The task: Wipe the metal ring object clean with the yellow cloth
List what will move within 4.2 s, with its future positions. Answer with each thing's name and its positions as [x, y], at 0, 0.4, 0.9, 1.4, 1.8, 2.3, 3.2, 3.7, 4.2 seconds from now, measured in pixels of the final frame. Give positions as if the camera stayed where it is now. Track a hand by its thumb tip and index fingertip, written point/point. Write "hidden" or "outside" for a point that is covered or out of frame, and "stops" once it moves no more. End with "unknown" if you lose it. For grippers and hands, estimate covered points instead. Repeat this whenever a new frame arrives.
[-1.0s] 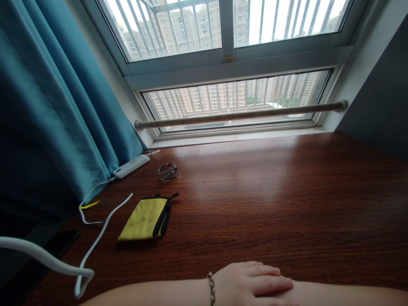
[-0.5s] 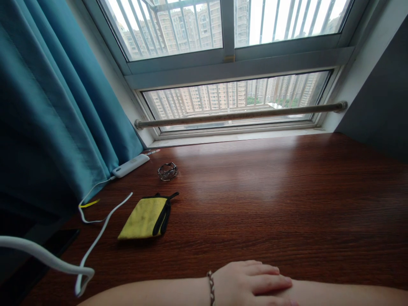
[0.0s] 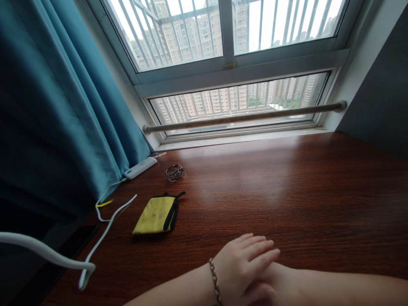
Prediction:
yellow cloth with black trim: [157, 214] [157, 214] [180, 207] [260, 195] [262, 202] [264, 206] [266, 209] [270, 232] [267, 231]
shiny faceted ring-shaped object: [174, 173] [174, 173] [174, 173] [174, 173] [174, 173] [198, 182] [252, 203] [260, 214] [251, 217]
left hand: [271, 290]/[275, 251] [185, 210]/[182, 200] [197, 209]/[194, 209] [253, 200]/[256, 193] [186, 167]/[187, 170] unknown

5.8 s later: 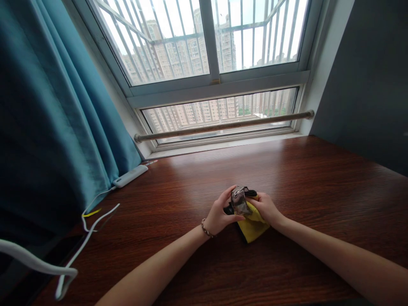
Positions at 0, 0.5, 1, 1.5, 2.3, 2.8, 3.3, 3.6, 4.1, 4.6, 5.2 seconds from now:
yellow cloth with black trim: [252, 222] [251, 223] [252, 223] [252, 224] [253, 224] [252, 224] [252, 223] [253, 221] [247, 207] [244, 194] [245, 196]
shiny faceted ring-shaped object: [239, 201] [239, 206] [240, 204] [242, 204] [242, 203] [238, 208] [239, 207] [236, 204] [231, 199] [234, 205] [234, 208]
left hand: [244, 221]/[235, 187] [232, 204]/[238, 191] [243, 221]/[238, 190] [247, 227]/[238, 188] [246, 221]/[237, 189] [238, 210]/[243, 202] [246, 223]/[238, 193] [246, 221]/[232, 193] [241, 212]/[229, 192] [246, 225]/[232, 193] [246, 225]/[235, 195]
right hand: [244, 197]/[244, 202] [243, 203]/[243, 204] [243, 201]/[243, 203] [245, 200]/[245, 206] [245, 198]/[247, 205] [242, 202]/[244, 207] [243, 199]/[245, 206] [247, 194]/[253, 208] [250, 196]/[251, 183] [238, 222]/[234, 199] [242, 216]/[241, 211]

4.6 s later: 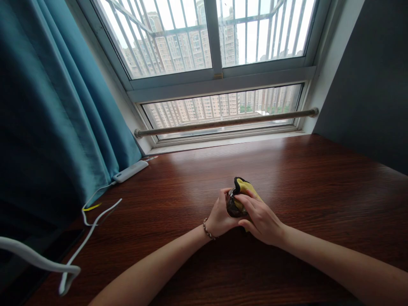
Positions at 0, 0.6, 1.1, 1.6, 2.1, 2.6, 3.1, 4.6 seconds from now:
yellow cloth with black trim: [246, 193] [247, 195] [246, 196] [247, 200] [247, 204] [245, 209] stops
shiny faceted ring-shaped object: [235, 203] [234, 206] [233, 203] [233, 202] [233, 198] [226, 192] [231, 196] [227, 195]
left hand: [247, 224]/[233, 191] [247, 224]/[236, 193] [245, 219]/[232, 188] [244, 215]/[230, 187] [244, 214]/[228, 186] [237, 205]/[219, 184] [241, 214]/[228, 184] [238, 206]/[225, 187]
right hand: [240, 222]/[235, 198] [244, 215]/[242, 210] [242, 213]/[239, 207] [244, 205]/[235, 200] [246, 202]/[239, 206] [248, 194]/[244, 190] [248, 199]/[247, 191] [242, 202]/[242, 197]

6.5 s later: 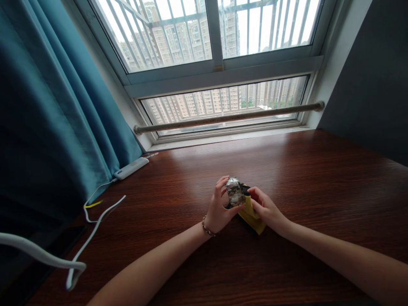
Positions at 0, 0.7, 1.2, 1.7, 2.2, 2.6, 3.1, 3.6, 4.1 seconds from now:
yellow cloth with black trim: [251, 212] [256, 214] [259, 217] [255, 216] [253, 214] [257, 213] [261, 220] [253, 214] [255, 214]
shiny faceted ring-shaped object: [235, 193] [242, 204] [246, 209] [240, 201] [237, 196] [242, 203] [250, 212] [234, 194] [235, 201]
left hand: [244, 209]/[229, 181] [248, 227]/[239, 188] [253, 233]/[245, 197] [243, 215]/[236, 194] [245, 213]/[234, 183] [249, 222]/[242, 188] [247, 224]/[254, 214] [242, 206]/[230, 180] [240, 210]/[232, 186]

